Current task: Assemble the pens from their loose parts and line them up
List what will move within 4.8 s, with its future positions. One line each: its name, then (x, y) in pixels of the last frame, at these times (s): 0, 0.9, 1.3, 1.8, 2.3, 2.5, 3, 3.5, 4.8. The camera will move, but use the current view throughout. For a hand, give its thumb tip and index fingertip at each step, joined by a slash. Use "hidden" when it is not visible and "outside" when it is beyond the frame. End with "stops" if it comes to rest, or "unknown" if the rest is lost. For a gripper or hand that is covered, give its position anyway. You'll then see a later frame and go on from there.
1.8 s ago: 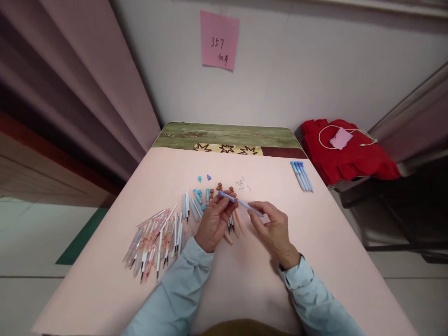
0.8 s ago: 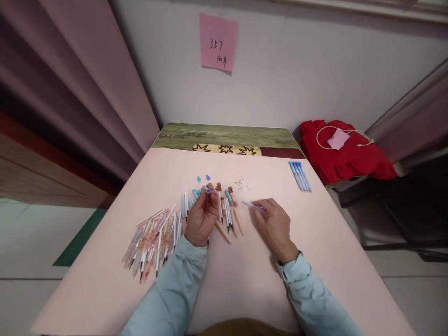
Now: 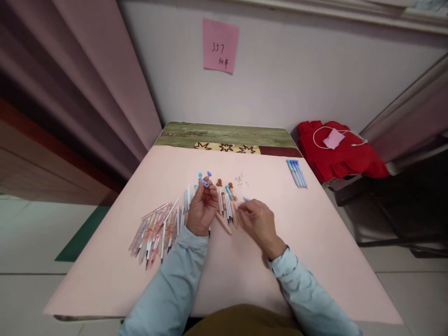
blue upper pen barrel: (204, 183) (203, 183) (211, 185) (210, 185) (210, 185) (211, 184) (211, 185) (215, 187) (221, 189)
white pen refill: (221, 202) (235, 196) (242, 193) (258, 215) (258, 215) (258, 215) (258, 215) hidden (258, 215)
small metal spring: hidden hidden hidden hidden hidden hidden (235, 171) (224, 188) hidden
left hand: (201, 185)/(205, 178) (198, 184)/(201, 176) (206, 185)/(211, 182) (207, 185)/(211, 184) (208, 186)/(211, 183) (209, 187)/(211, 184) (208, 187)/(211, 184) (215, 187)/(217, 183) (220, 190)/(221, 188)
right hand: (242, 211)/(241, 212) (217, 187)/(222, 188) (244, 179)/(245, 185) (253, 192)/(252, 194) (242, 175)/(239, 176) (240, 176)/(238, 177) (239, 175)/(237, 176) (226, 192)/(225, 194) (258, 196)/(256, 199)

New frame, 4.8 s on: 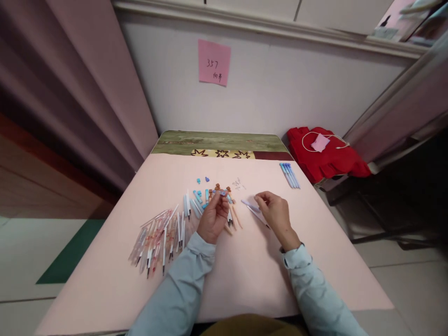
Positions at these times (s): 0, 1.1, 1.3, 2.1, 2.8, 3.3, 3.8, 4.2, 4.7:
blue upper pen barrel: (221, 192) (229, 196) (230, 196) (210, 190) (210, 191) (214, 191) (222, 193) (223, 194) (227, 195)
pale blue lower pen barrel: (250, 205) hidden hidden (239, 219) (237, 221) (238, 218) (246, 208) (246, 211) (252, 210)
white pen refill: (258, 216) (240, 196) (237, 198) (224, 199) (223, 201) (226, 200) (243, 195) (234, 202) (239, 202)
left hand: (220, 193)/(221, 191) (228, 195)/(232, 193) (229, 196)/(232, 195) (212, 191)/(215, 188) (212, 190)/(215, 186) (218, 192)/(219, 187) (223, 193)/(226, 192) (227, 195)/(228, 194) (234, 197)/(235, 198)
right hand: (256, 197)/(255, 201) (246, 200)/(246, 205) (242, 200)/(242, 206) (247, 228)/(246, 231) (245, 229)/(243, 232) (244, 225)/(242, 230) (249, 216)/(246, 216) (254, 217)/(251, 216) (258, 216)/(256, 211)

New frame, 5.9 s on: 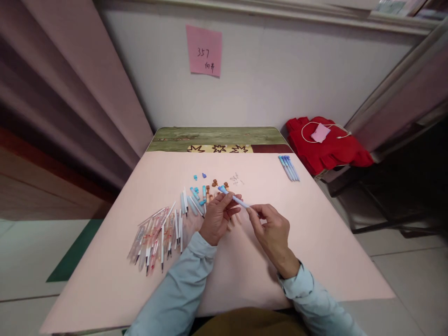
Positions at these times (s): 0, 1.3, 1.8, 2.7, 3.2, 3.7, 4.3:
blue upper pen barrel: (224, 190) (226, 190) (230, 190) (239, 195) (256, 182) (248, 184) (236, 178)
pale blue lower pen barrel: (244, 203) (244, 211) (242, 207) (247, 215) (261, 200) (255, 199) (246, 192)
dark blue pen topper: (204, 175) (204, 175) (204, 175) (204, 175) hidden hidden (228, 162)
left hand: (233, 194)/(235, 195) (235, 195)/(237, 198) (240, 198)/(242, 202) (246, 203)/(249, 207) (208, 174)/(210, 174) (209, 172)/(209, 173) (225, 168)/(228, 166)
right hand: (251, 209)/(251, 213) (249, 207)/(243, 219) (244, 214)/(244, 217) (245, 217)/(242, 225) (260, 198)/(257, 199) (256, 197)/(252, 200) (248, 194)/(245, 199)

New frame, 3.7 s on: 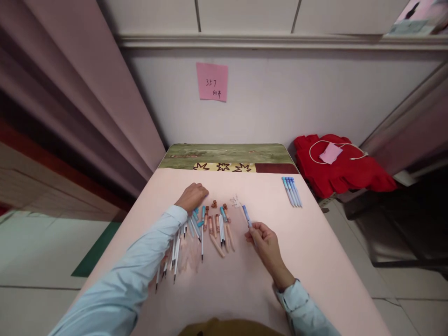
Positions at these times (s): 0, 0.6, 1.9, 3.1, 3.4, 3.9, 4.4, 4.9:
blue upper pen barrel: (245, 212) (230, 211) (231, 219) (234, 218) (248, 210) (304, 184) (297, 183) (295, 183)
pale blue lower pen barrel: (251, 229) (238, 227) (239, 235) (246, 233) (256, 225) (308, 196) (301, 195) (300, 195)
dark blue pen topper: hidden (221, 198) (227, 211) (231, 212) (244, 201) (302, 179) (295, 178) (294, 178)
left hand: (209, 196)/(209, 197) (220, 200)/(224, 197) (229, 206)/(226, 207) (231, 208)/(232, 211) (231, 210)/(233, 210) (237, 270)/(235, 274) stops
right hand: (251, 228)/(249, 228) (239, 230)/(237, 232) (240, 238)/(239, 240) (246, 235)/(245, 235) (260, 228)/(259, 226) (308, 197)/(309, 199) (302, 192)/(304, 194) (306, 191)/(305, 194)

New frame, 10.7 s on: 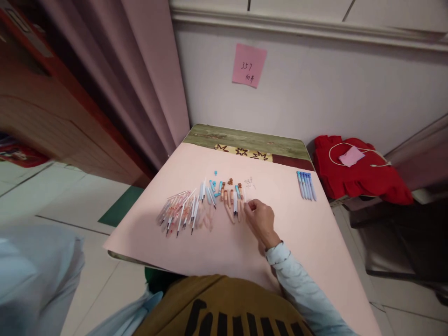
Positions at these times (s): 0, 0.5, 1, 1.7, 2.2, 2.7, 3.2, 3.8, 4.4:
white pen refill: (244, 194) (252, 197) (256, 195) (251, 199) stops
right hand: (249, 205)/(249, 210) (258, 206)/(256, 206) (262, 205)/(261, 201) (257, 206)/(258, 201) (257, 207)/(257, 200) (255, 208)/(256, 203) (245, 217)/(247, 215) (248, 213)/(251, 212) (249, 211)/(251, 213)

